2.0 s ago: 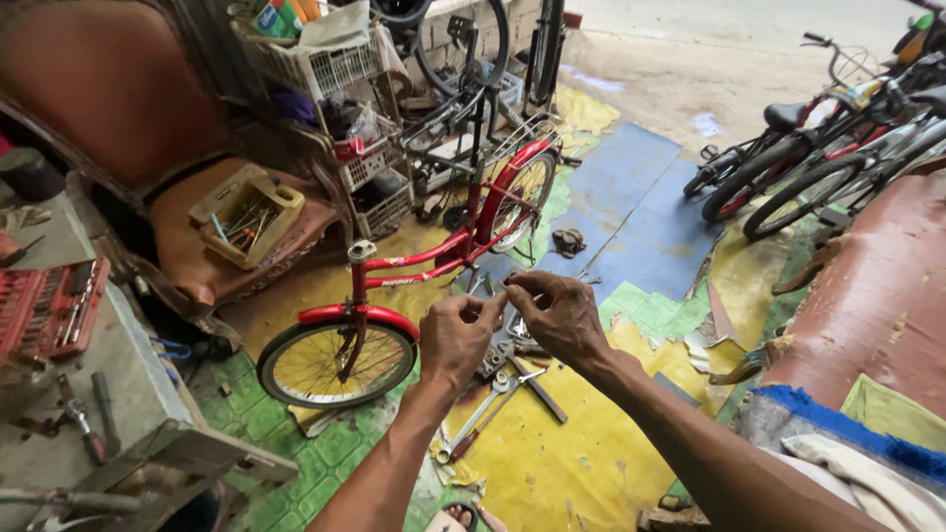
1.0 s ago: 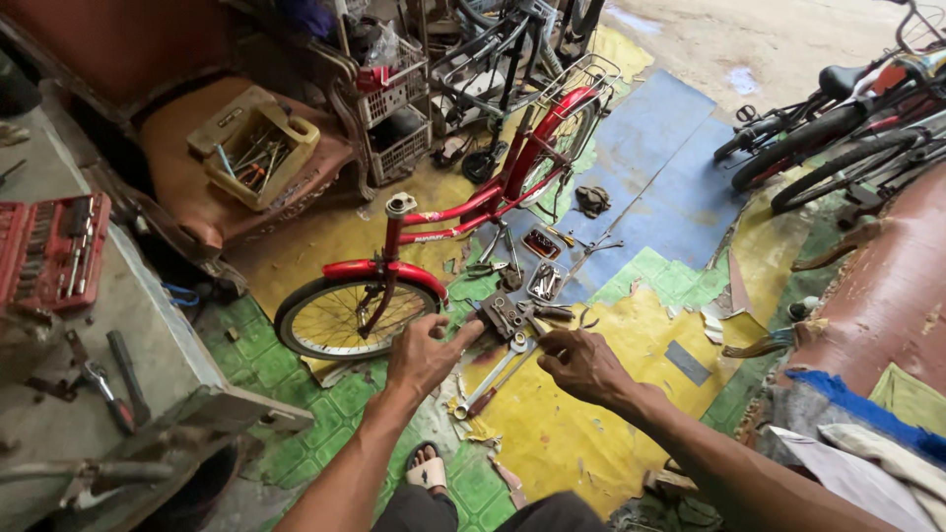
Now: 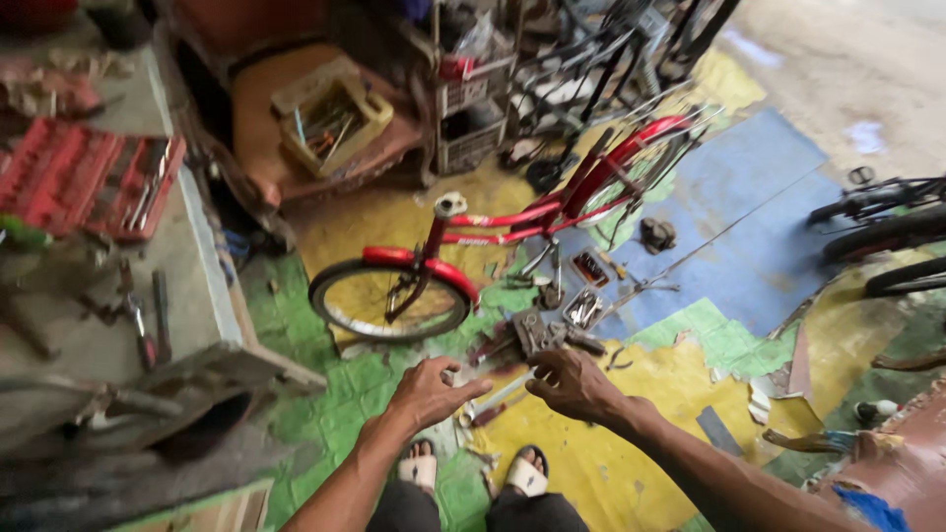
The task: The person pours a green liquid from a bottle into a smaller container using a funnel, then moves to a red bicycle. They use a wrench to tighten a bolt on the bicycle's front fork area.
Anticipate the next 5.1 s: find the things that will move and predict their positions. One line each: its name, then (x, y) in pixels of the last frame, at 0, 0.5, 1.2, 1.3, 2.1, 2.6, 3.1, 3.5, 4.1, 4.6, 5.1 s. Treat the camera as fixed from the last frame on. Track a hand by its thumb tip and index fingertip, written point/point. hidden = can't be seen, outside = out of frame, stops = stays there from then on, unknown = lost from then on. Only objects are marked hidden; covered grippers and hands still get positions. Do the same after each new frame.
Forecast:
wooden door with one green side: (207, 517) (207, 517) (207, 517) (207, 517) (207, 517) (207, 517) (207, 517) outside outside outside outside
small metal ring: (532, 374) (506, 403) hidden hidden hidden hidden hidden hidden hidden hidden hidden
left hand: (487, 389)/(458, 373) (457, 408)/(427, 394) (439, 335)/(405, 315) (437, 314)/(403, 295) (436, 284)/(404, 265) (405, 272)/(370, 256) (240, 359)/(200, 351) (172, 412)/(133, 408) (267, 432)/(245, 430) (354, 394)/(327, 395) (321, 412)/(300, 430)
right hand: (531, 384)/(532, 363) (511, 413)/(509, 393) (466, 319)/(462, 301) (467, 304)/(463, 290) (459, 260)/(462, 243) (410, 240)/(408, 231) (320, 309)/(318, 298) (233, 350)/(229, 335) (305, 346)/(300, 330) (363, 330)/(355, 314) (314, 370)/(303, 360)

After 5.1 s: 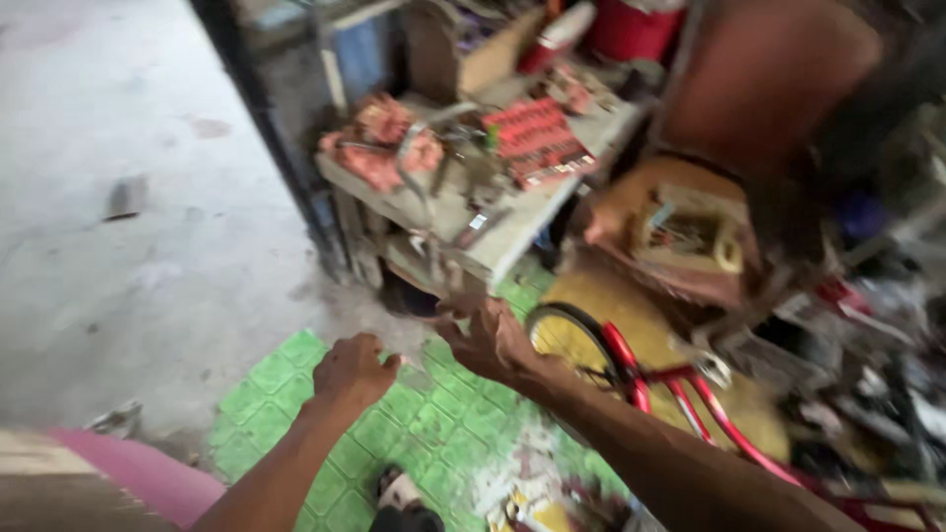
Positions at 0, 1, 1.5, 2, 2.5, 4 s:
wooden door with one green side: (81, 488) (81, 488) outside outside outside outside
left hand: (399, 357)/(373, 350) outside outside outside unknown
right hand: (438, 321)/(441, 305) outside outside unknown

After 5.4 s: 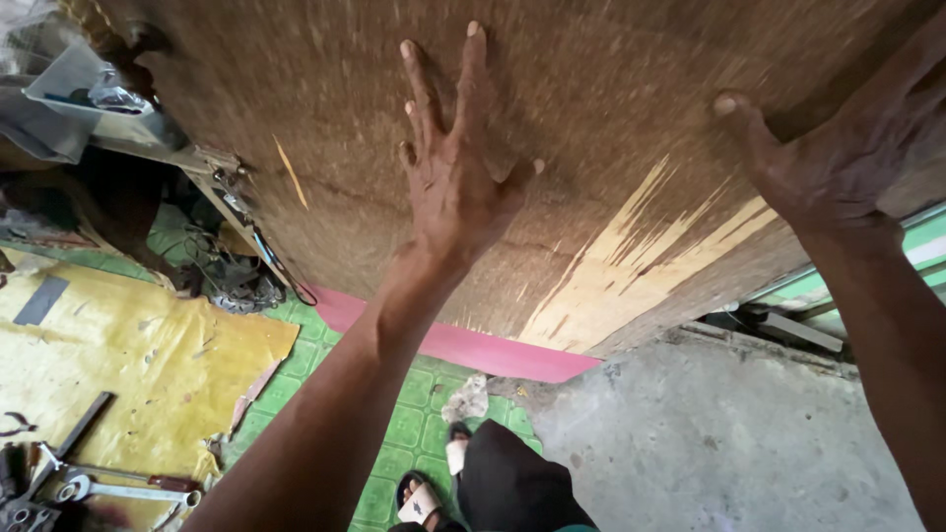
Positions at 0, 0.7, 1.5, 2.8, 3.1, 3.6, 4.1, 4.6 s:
wooden door with one green side: (517, 163) (531, 159) (509, 69) (509, 69) (509, 69) hidden hidden hidden
left hand: (531, 164)/(468, 31) (534, 174)/(470, 28) (368, 159)/(322, 113) outside unknown
right hand: (755, 134)/(933, 35) (763, 138)/(936, 59) (388, 221)/(373, 159) outside outside outside outside outside

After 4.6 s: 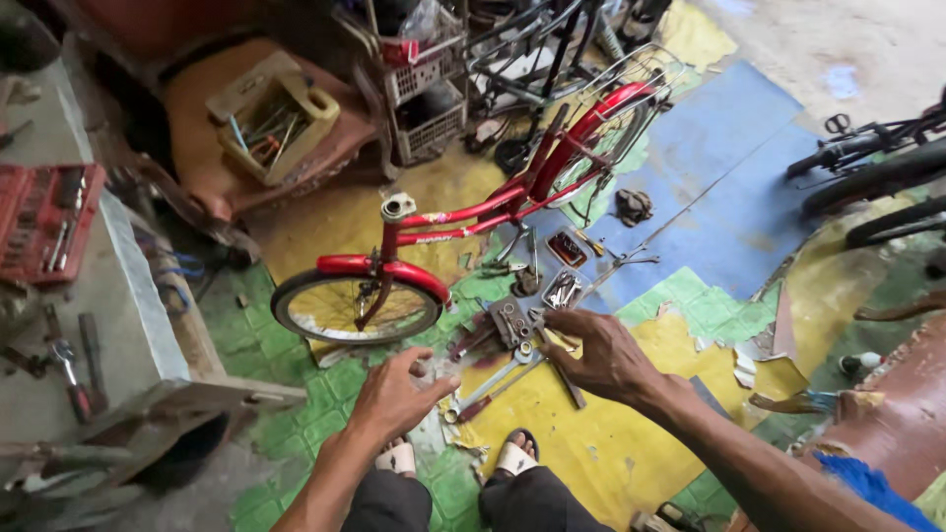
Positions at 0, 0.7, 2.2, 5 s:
small metal ring: (542, 331) hidden (426, 171) hidden
left hand: (454, 383)/(428, 350) (429, 494)/(412, 463) (426, 195)/(400, 172) unknown
right hand: (545, 349)/(543, 315) (532, 470)/(516, 457) (437, 181)/(439, 172) (562, 192)/(571, 196)

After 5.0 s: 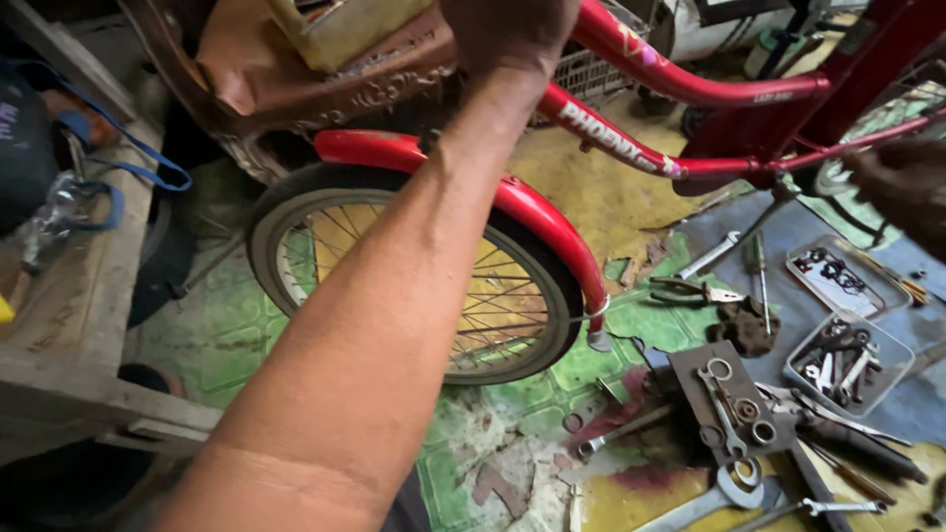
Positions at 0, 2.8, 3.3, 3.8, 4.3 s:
red bicycle: hidden hidden hidden (531, 55) (565, 96)

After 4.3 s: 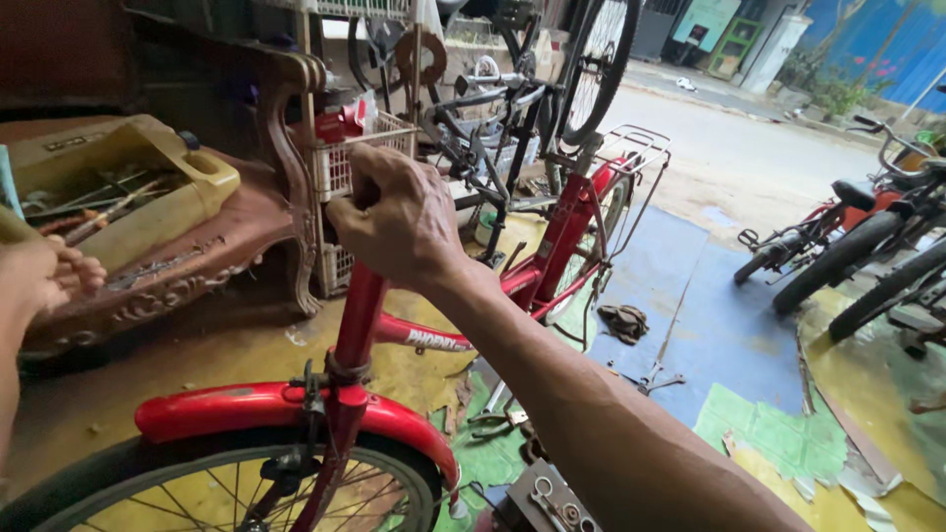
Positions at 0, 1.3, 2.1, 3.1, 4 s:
red bicycle: (458, 325) (474, 340) (451, 329) (451, 328) (457, 341)
long flat metal file: hidden (451, 155) (544, 191) (574, 187) (474, 155)
left hand: (79, 249)/(92, 260) (320, 168)/(341, 214) (278, 157)/(367, 187) (306, 159)/(365, 173) (333, 152)/(368, 189)
right hand: (344, 201)/(370, 193) (446, 191)/(442, 149) (521, 199)/(501, 186) (507, 197)/(488, 195) (485, 145)/(466, 156)

